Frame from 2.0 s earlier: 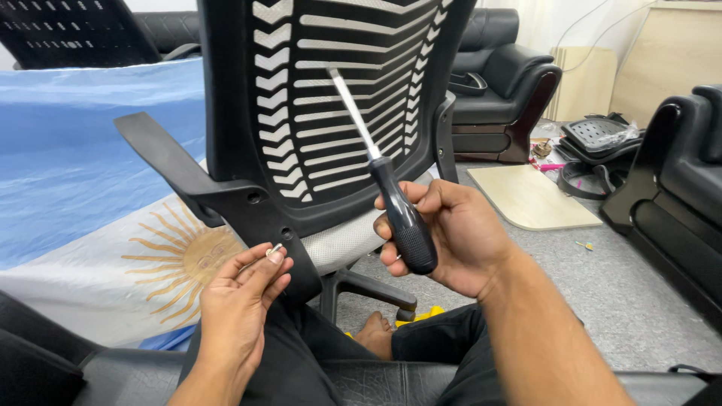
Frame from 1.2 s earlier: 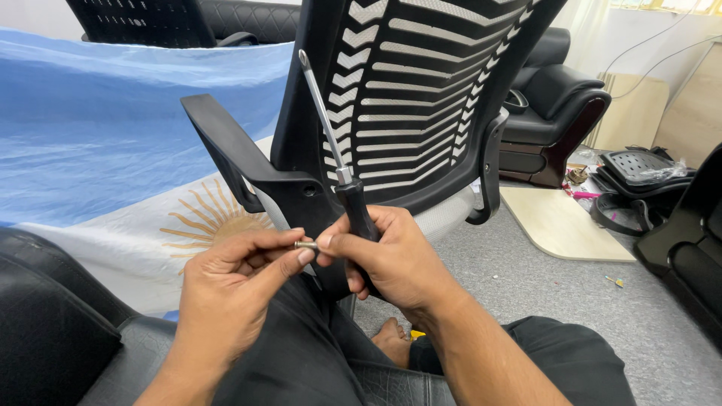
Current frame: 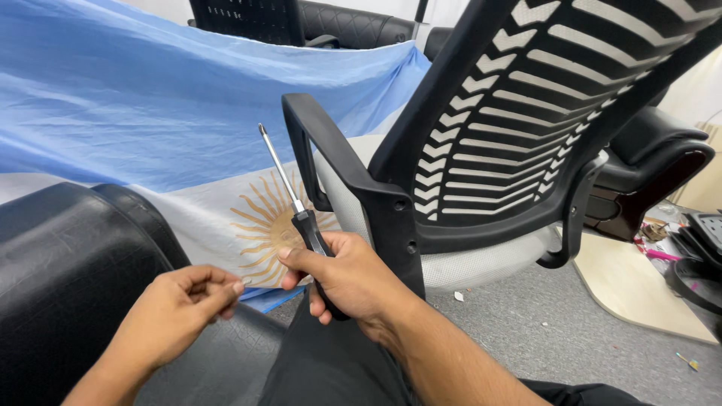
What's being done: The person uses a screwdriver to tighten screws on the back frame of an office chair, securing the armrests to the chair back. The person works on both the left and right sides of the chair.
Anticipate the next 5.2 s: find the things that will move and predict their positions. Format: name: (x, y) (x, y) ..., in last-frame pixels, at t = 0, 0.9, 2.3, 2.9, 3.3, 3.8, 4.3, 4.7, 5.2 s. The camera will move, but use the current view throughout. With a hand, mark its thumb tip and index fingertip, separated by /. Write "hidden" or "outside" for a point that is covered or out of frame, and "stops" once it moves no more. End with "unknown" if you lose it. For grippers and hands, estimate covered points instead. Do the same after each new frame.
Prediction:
black-handled screwdriver: (307, 227) (306, 239) (559, 284) (573, 299) (575, 306) (595, 314) (563, 294) (553, 284) (552, 283)
black and white office chair: (474, 175) (474, 175) (456, 171) (444, 170) (438, 166) (447, 167) (446, 170) (441, 166) (436, 165)
left hand: (242, 285)/(237, 290) (172, 359)/(157, 364) (367, 261)/(338, 259) (328, 241)/(301, 236) (321, 232)/(290, 216) (341, 216)/(325, 218) (323, 230)/(306, 235) (324, 237)/(306, 246) (315, 238)/(286, 255)
right hand: (282, 251)/(290, 268) (288, 261)/(298, 274) (570, 278)/(537, 272) (582, 294)/(562, 300) (592, 307)/(568, 306) (576, 306)/(569, 313) (540, 293)/(540, 288) (531, 290)/(534, 279) (532, 293)/(534, 277)

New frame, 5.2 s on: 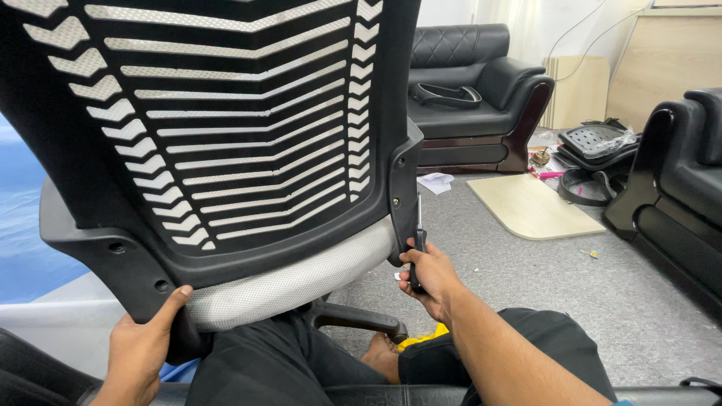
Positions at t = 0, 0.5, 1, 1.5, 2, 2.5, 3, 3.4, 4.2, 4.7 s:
black-handled screwdriver: (420, 242) (417, 253) (436, 251) (441, 257) (436, 260) (435, 253) (433, 245) (440, 245) stops
black and white office chair: (246, 183) (237, 179) (246, 175) (260, 185) (268, 192) stops
left hand: (184, 290)/(165, 317) (180, 289)/(92, 307) (356, 254)/(351, 247) (389, 229)/(375, 225) (397, 212)/(396, 213) (396, 213)/(394, 210) (396, 212)/(396, 213) (405, 214)/(398, 213) stops
right hand: (404, 258)/(407, 242) (426, 251)/(408, 249) (449, 248)/(430, 248) (460, 264)/(443, 256) (451, 269)/(439, 262) (451, 255)/(437, 255) (453, 251)/(438, 250) (458, 251)/(445, 250) (453, 256)/(446, 251) (461, 250)/(445, 244)

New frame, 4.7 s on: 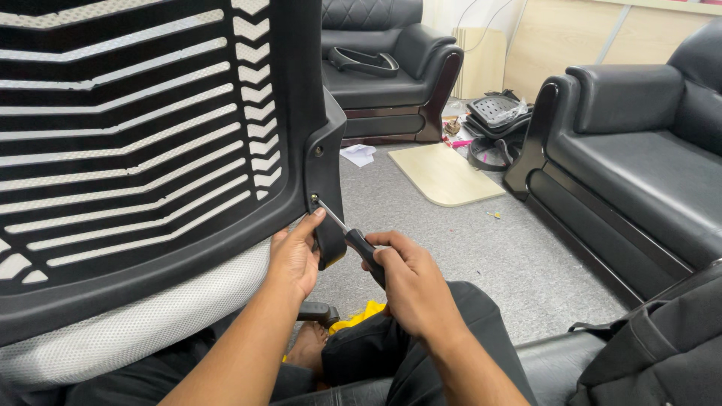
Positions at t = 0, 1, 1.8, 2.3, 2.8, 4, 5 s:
black-handled screwdriver: (358, 241) (354, 242) (368, 222) (360, 203) (357, 190) (363, 191) (344, 191)
left hand: (322, 214)/(315, 207) (314, 212)/(311, 209) (309, 208)/(310, 209) (306, 210)/(310, 212) (268, 203)/(297, 210) (280, 202)/(289, 203) (277, 203)/(283, 203)
right hand: (379, 251)/(363, 242) (364, 245)/(353, 262) (382, 238)/(376, 246) (365, 217)/(367, 222) (356, 205)/(356, 196) (382, 184)/(370, 203) (352, 206)/(365, 210)

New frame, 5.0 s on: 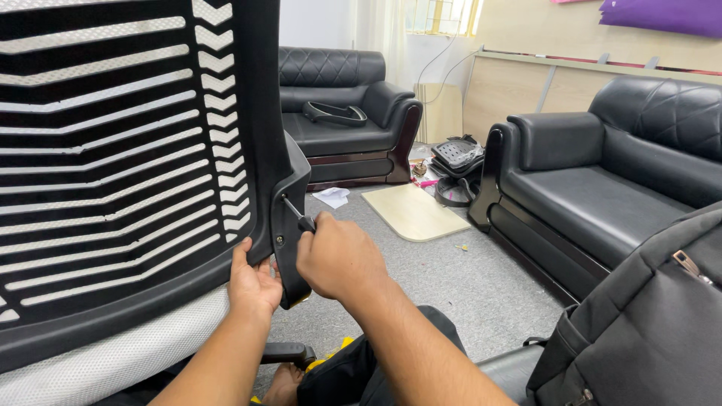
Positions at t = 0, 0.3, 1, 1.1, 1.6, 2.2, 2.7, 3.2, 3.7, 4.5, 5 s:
black-handled screwdriver: (306, 223) (314, 226) (307, 225) (306, 225) (316, 232) (306, 233) (311, 239) (314, 275) (306, 280) (294, 293) (283, 303)
black and white office chair: (122, 228) (123, 228) (122, 228) (119, 230) (121, 234) (119, 233) (117, 233) (116, 233) (114, 235) (109, 236) (105, 239)
left hand: (248, 238)/(254, 238) (249, 237)/(259, 239) (249, 239)/(253, 239) (248, 239)/(252, 240) (250, 242)/(256, 243) (247, 242)/(255, 242) (246, 244)/(266, 246) (272, 251)/(265, 249) (265, 253)/(264, 252) (256, 260)/(257, 260) (254, 263)/(254, 265)
right hand: (312, 235)/(325, 239) (323, 221)/(315, 234) (310, 242)/(319, 228) (312, 230)/(330, 220) (332, 214)/(319, 241) (305, 242)/(323, 247) (328, 234)/(315, 257) (336, 269)/(327, 295) (310, 285)/(304, 294) (293, 287)/(283, 304) (289, 297)/(268, 317)

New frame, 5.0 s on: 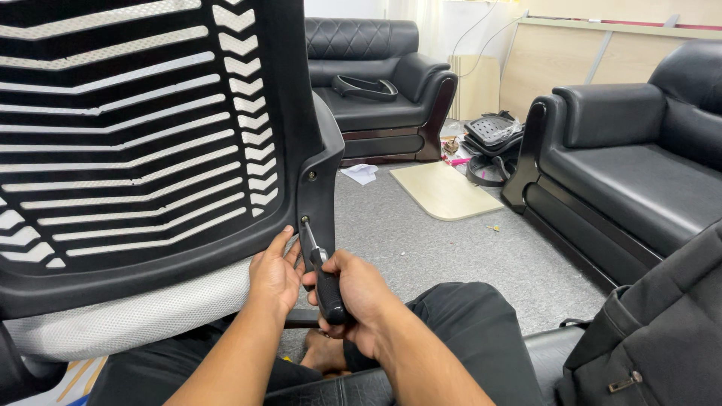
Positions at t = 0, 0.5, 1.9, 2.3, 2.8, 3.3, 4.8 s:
black-handled screwdriver: (323, 268) (325, 263) (354, 237) (347, 231) (343, 230) (347, 239) (342, 238)
black and white office chair: (152, 201) (151, 202) (168, 194) stops
left hand: (289, 231)/(288, 234) (269, 219)/(287, 226) (281, 212)/(296, 214) (282, 208)/(296, 212) (259, 213)/(291, 208) (266, 211)/(290, 212) (271, 212)/(290, 211)
right hand: (328, 263)/(308, 281) (335, 260)/(318, 268) (368, 227)/(356, 246) (356, 231)/(350, 229) (361, 231)/(352, 241) (360, 236)/(346, 245) (352, 232)/(349, 242)

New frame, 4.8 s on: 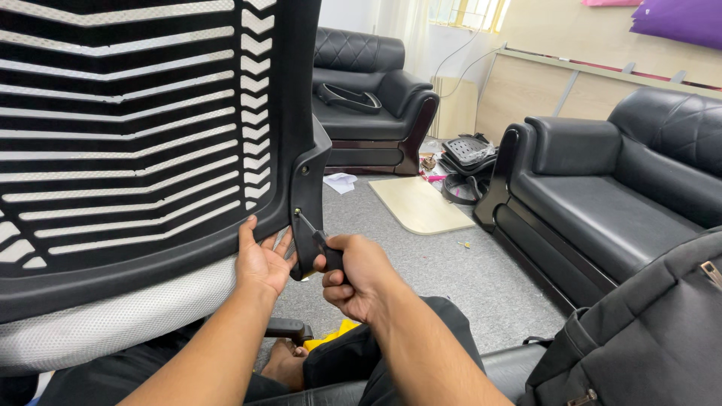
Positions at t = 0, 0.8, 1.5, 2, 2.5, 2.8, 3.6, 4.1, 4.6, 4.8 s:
black-handled screwdriver: (323, 246) (332, 242) (327, 242) (326, 239) (341, 239) (346, 231) (341, 241) (334, 249) stops
black and white office chair: (144, 197) (145, 197) (149, 196) (154, 195) (162, 191) (169, 188) (168, 190) (156, 191) stops
left hand: (251, 217)/(271, 216) (250, 217)/(269, 215) (253, 218)/(270, 216) (255, 217)/(272, 218) (259, 216)/(273, 221) (257, 214)/(277, 217) (265, 213)/(274, 219) (304, 243)/(303, 251) (326, 218)/(327, 236) (332, 222)/(329, 234)
right hand: (333, 241)/(329, 250) (344, 231)/(332, 246) (327, 251)/(333, 241) (342, 234)/(343, 249) (352, 234)/(349, 248) (364, 223)/(355, 239) (342, 249)/(350, 252) (349, 247)/(335, 260) (334, 245)/(330, 256) (336, 246)/(332, 258)

